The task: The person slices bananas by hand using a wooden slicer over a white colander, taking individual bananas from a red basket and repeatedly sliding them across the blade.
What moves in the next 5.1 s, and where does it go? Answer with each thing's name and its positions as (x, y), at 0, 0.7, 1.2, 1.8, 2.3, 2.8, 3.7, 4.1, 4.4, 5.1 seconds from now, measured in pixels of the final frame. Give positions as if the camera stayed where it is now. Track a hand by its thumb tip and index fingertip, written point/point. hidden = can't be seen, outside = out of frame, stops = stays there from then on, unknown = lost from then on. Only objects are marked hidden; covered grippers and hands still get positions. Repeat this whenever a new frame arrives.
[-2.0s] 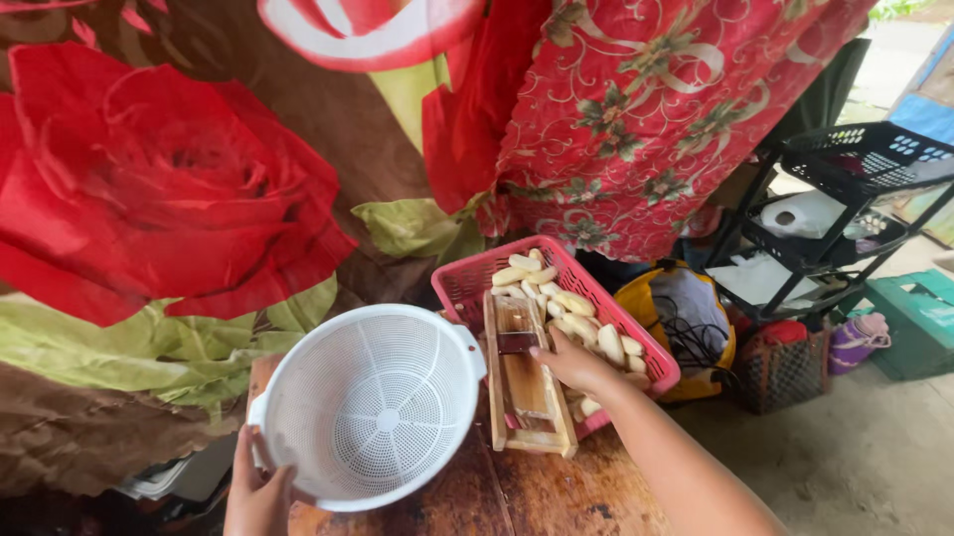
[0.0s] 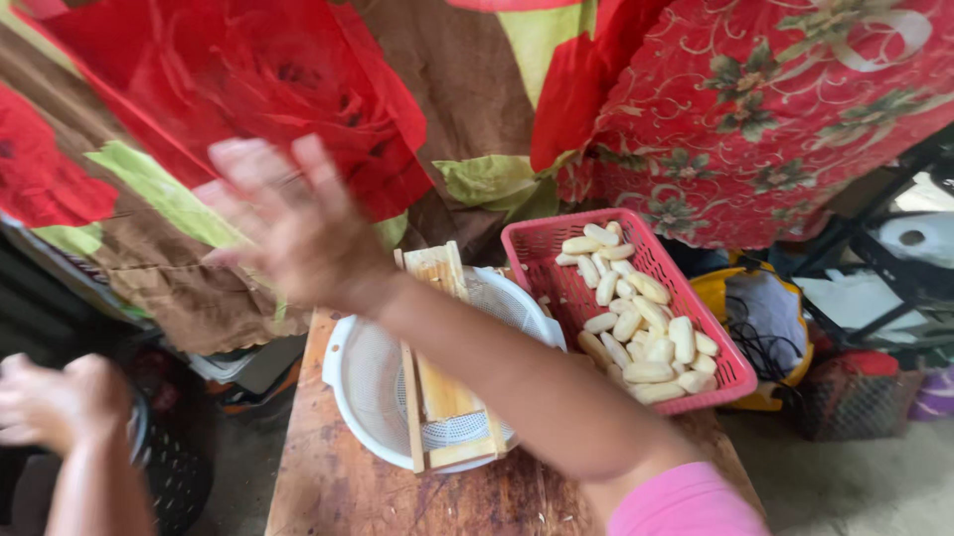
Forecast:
white plastic colander: (440, 372) (469, 370) (441, 368) stops
peeled banana: hidden hidden (519, 313) (451, 377) (441, 355) (437, 347) (438, 296) (435, 349) (435, 311) (437, 321)
left hand: (87, 364)/(33, 352) (403, 331)/(390, 293) (410, 348)/(381, 312) (355, 283)/(367, 273) (428, 390)/(399, 352) (427, 407)/(397, 363) (425, 408)/(398, 359) stops
right hand: (215, 260)/(215, 186) (601, 371)/(593, 355) (530, 313)/(514, 306) (451, 401)/(443, 367) (448, 379)/(439, 346) (440, 368)/(436, 338) (432, 317)/(437, 291) (436, 366)/(434, 338) (433, 326)/(437, 300) (432, 336)/(437, 313)

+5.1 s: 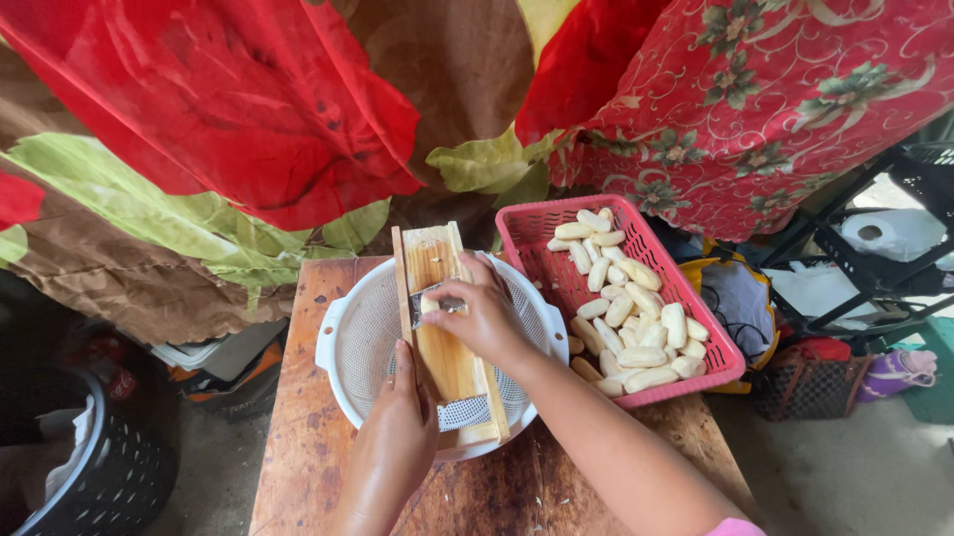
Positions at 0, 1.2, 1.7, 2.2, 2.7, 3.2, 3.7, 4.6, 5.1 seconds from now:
peeled banana: (431, 305) (429, 318) (431, 309) (429, 310) (432, 316) (435, 331) (426, 308) (430, 283) hidden
left hand: (424, 391)/(393, 341) (424, 393)/(394, 343) (424, 393)/(394, 339) (422, 388)/(394, 338) (422, 389)/(396, 341) (421, 389)/(394, 339) (424, 394)/(396, 338) (419, 388)/(396, 337) (403, 398)/(385, 344)
right hand: (427, 321)/(431, 297) (431, 333)/(426, 310) (434, 323)/(431, 303) (430, 317)/(430, 299) (432, 325)/(436, 312) (437, 339)/(440, 327) (421, 316)/(428, 287) (425, 283)/(454, 229) (475, 210)/(470, 212)

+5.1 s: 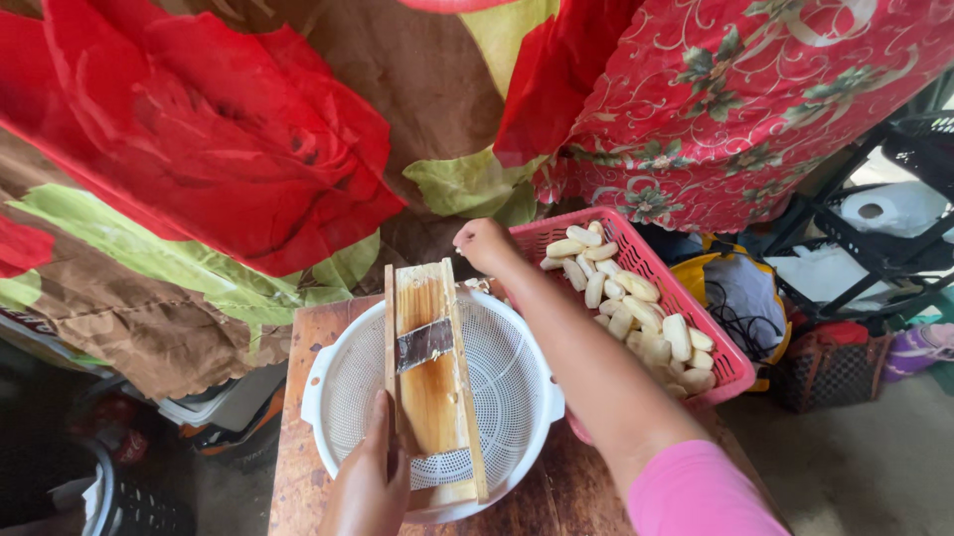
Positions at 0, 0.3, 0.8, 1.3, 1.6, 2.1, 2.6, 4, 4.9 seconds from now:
wooden slicer: (432, 380) (434, 378) (436, 381) (434, 379) (438, 382) (438, 380) (437, 376) (430, 372) (453, 378)
peeled banana: (574, 274) (574, 274) (520, 264) (409, 387) (399, 312) (406, 310) (411, 366) (411, 301) (460, 411)
left hand: (399, 445)/(377, 389) (404, 446)/(383, 388) (410, 445)/(384, 388) (416, 438)/(387, 387) (416, 438)/(388, 388) (417, 435)/(388, 391) (418, 435)/(386, 388) (413, 441)/(378, 390) (440, 450)/(403, 390)
right hand: (460, 238)/(456, 241) (555, 238)/(561, 238) (520, 257)/(519, 253) (413, 400)/(418, 378) (398, 320)/(407, 309) (405, 318)/(411, 309) (415, 378)/(418, 358) (403, 316)/(412, 315) (470, 441)/(456, 390)

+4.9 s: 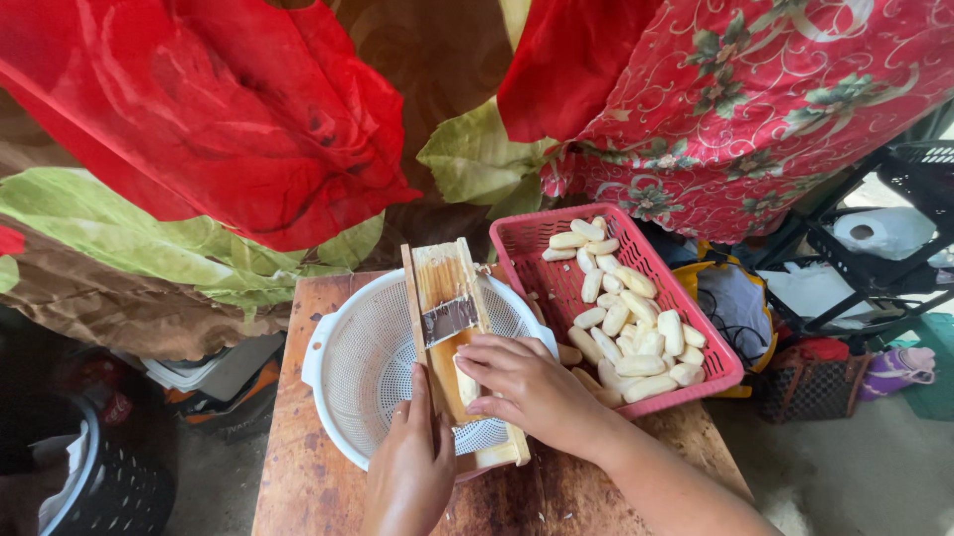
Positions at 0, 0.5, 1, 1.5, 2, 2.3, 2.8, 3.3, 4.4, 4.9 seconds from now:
peeled banana: (467, 380) (454, 331) (444, 289) (446, 285) (449, 313) (448, 327) (447, 287) (460, 392) (490, 406) (476, 372)
thin banana slice: hidden hidden hidden hidden hidden hidden hidden (451, 349) (443, 330) (373, 385)
left hand: (442, 419)/(409, 360) (441, 417)/(408, 360) (440, 417)/(408, 359) (442, 413)/(411, 360) (443, 417)/(413, 363) (441, 411)/(410, 360) (440, 412)/(411, 359) (443, 412)/(413, 354) (427, 341)/(428, 329) (444, 392)/(406, 345)
right hand: (474, 411)/(462, 362) (457, 355)/(451, 315) (446, 308)/(442, 278) (444, 305)/(439, 279) (456, 334)/(446, 306) (450, 346)/(444, 316) (447, 305)/(441, 279) (469, 421)/(453, 381) (495, 441)/(488, 400) (486, 401)/(474, 363)

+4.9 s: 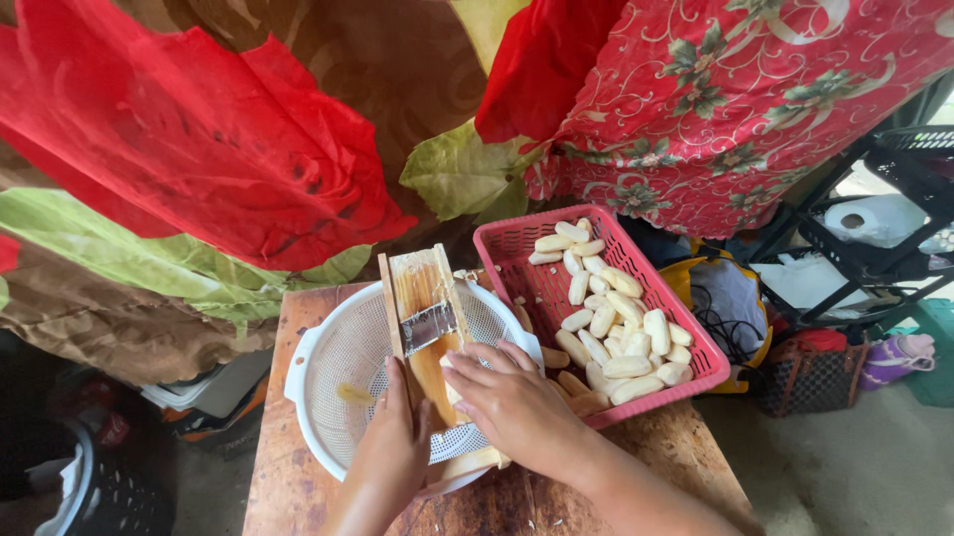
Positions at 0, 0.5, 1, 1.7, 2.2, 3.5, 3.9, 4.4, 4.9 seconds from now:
peeled banana: (453, 381) (434, 286) (442, 380) (459, 400) (451, 372) (446, 360) (432, 305) (447, 358) (431, 312)
left hand: (424, 402)/(386, 356) (422, 404)/(387, 359) (423, 406)/(388, 362) (425, 340)/(421, 325) (381, 380)/(370, 365) (419, 406)/(385, 367) stops
right hand: (463, 411)/(450, 372) (447, 308)/(430, 278) (449, 408)/(433, 373) (461, 423)/(454, 386) (454, 400)/(447, 360) (450, 392)/(441, 358) (433, 328)/(427, 299) (446, 380)/(438, 346) (433, 335)/(426, 308)

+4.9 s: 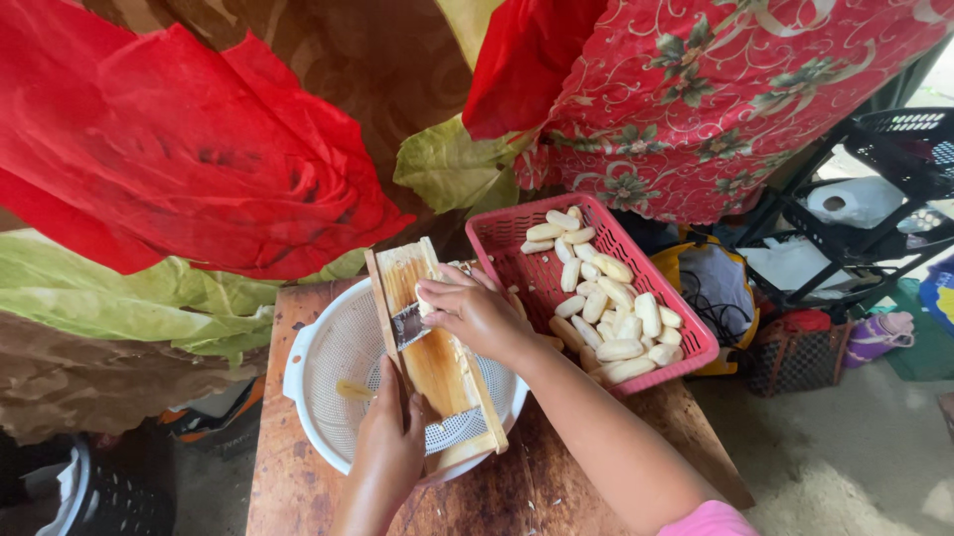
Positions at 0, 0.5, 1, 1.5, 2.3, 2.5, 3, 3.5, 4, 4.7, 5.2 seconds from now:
peeled banana: (426, 302) (443, 342) (426, 295) (438, 336) (450, 355) (451, 352) (439, 330) (431, 306) (444, 340) (432, 308) (444, 342)
left hand: (416, 397)/(382, 359) (416, 398)/(384, 357) (415, 394)/(381, 356) (416, 394)/(378, 355) (414, 324)/(408, 318) (381, 323)/(369, 308) (419, 381)/(381, 344) stops
right hand: (429, 324)/(421, 298) (444, 363)/(438, 335) (426, 308)/(420, 284) (439, 356)/(433, 328) (451, 379)/(448, 348) (453, 377)/(446, 347) (443, 352)/(433, 324) (432, 320)/(422, 293) (444, 355)/(436, 326) (434, 319)/(424, 296) (442, 352)/(435, 329)

